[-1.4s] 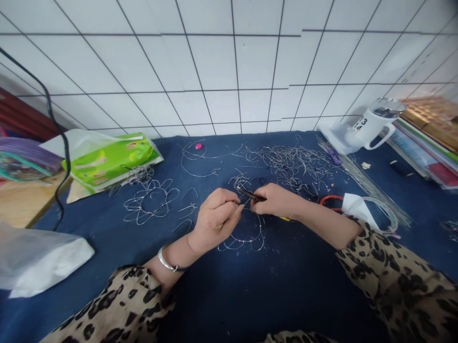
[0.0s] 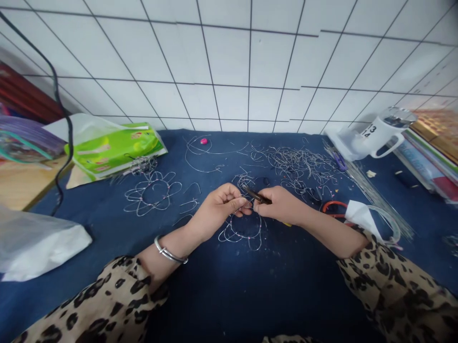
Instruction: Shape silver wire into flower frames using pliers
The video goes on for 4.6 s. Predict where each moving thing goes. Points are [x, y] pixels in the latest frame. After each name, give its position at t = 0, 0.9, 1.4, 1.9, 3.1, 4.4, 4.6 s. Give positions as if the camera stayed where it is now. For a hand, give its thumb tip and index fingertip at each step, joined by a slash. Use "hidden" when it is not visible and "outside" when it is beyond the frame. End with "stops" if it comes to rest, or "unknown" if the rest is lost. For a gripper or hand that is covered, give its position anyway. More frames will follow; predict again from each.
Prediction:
yellow-handled pliers: [263, 199] [273, 179] [263, 195] [261, 201] [260, 200] [266, 203] [266, 202]
silver wire flower frame: [243, 218] [237, 213] [231, 205] [233, 208] [238, 209] stops
left hand: [247, 199]/[242, 200] [239, 193]/[233, 192] [233, 188]/[230, 190] [235, 189]/[232, 191] [239, 191]/[236, 192] [241, 193]/[235, 190] [242, 195]/[238, 191]
right hand: [258, 208]/[260, 211] [264, 182]/[256, 182] [260, 201]/[265, 193] [262, 206]/[269, 201] [260, 206]/[268, 203] [260, 207]/[271, 208] [260, 206]/[271, 208]

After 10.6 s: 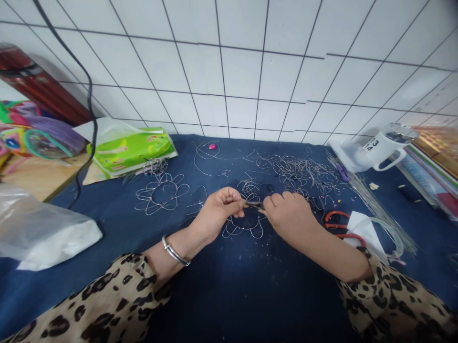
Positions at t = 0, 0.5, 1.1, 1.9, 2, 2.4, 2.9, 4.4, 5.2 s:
left hand: [245, 203]/[242, 200] [245, 204]/[242, 200] [245, 203]/[247, 190] [250, 210]/[249, 205] [251, 211]/[248, 205] [252, 209]/[248, 198] [243, 193]/[248, 198] [247, 201]/[246, 198] [247, 202]/[245, 198]
right hand: [267, 208]/[271, 209] [271, 208]/[272, 208] [264, 210]/[273, 211] [276, 205]/[276, 206] [275, 204]/[276, 206] [271, 206]/[278, 205] [267, 209]/[275, 208] [264, 212]/[272, 212] [263, 210]/[271, 205]

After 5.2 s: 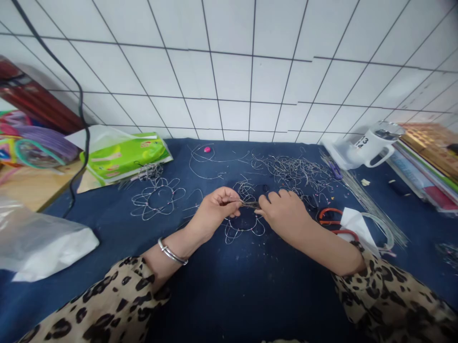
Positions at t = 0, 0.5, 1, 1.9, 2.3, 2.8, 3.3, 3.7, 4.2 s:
yellow-handled pliers: [258, 206] [258, 203] [282, 194] [232, 246] [225, 253] [226, 248] [230, 242] [233, 240] [236, 238]
silver wire flower frame: [244, 214] [245, 213] [231, 204] [221, 212] [230, 217] [230, 218] [230, 217] [230, 216] [226, 218]
left hand: [243, 203]/[240, 199] [240, 202]/[236, 196] [220, 184]/[211, 175] [199, 189]/[184, 181] [209, 197]/[197, 190] [211, 196]/[199, 189] [211, 195]/[198, 189] [213, 193]/[202, 187] [215, 196]/[207, 189]
right hand: [258, 210]/[266, 204] [257, 208]/[263, 196] [291, 176]/[262, 193] [233, 235]/[214, 274] [225, 240]/[206, 277] [229, 236]/[213, 280] [230, 232]/[218, 272] [228, 227]/[222, 265] [230, 226]/[231, 264]

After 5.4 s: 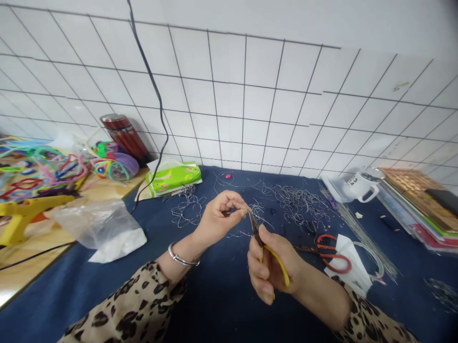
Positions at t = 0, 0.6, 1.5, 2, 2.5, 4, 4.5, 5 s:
yellow-handled pliers: [263, 246] [265, 248] [277, 225] [277, 222] [276, 221] [273, 221] [274, 221] [286, 224]
left hand: [247, 212]/[242, 204] [248, 214]/[244, 207] [250, 212]/[247, 205] [252, 213]/[248, 208] [251, 213]/[249, 211] [251, 215]/[250, 211] [251, 213]/[250, 209] [250, 214]/[247, 208]
right hand: [263, 224]/[260, 255] [264, 229]/[264, 258] [271, 227]/[284, 227] [272, 225]/[283, 226] [270, 225]/[282, 226] [269, 224]/[280, 225] [269, 224]/[281, 224] [277, 230]/[289, 227]

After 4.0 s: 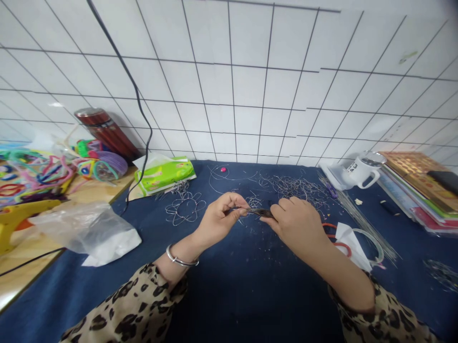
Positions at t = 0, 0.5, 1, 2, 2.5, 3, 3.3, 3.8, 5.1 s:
yellow-handled pliers: [270, 214] [271, 214] [284, 218] [273, 214] [274, 213] [275, 208] [273, 208] [268, 214] [266, 214]
silver wire flower frame: [250, 210] [250, 211] [250, 213] [250, 214] [250, 216] [250, 220] [247, 218] [250, 217] [250, 216]
right hand: [266, 218]/[278, 219] [266, 218]/[278, 218] [274, 225]/[286, 221] [270, 218]/[281, 218] [271, 217]/[281, 217] [264, 212]/[274, 215] [264, 211]/[272, 215] [264, 218]/[273, 218] [263, 217]/[271, 217]

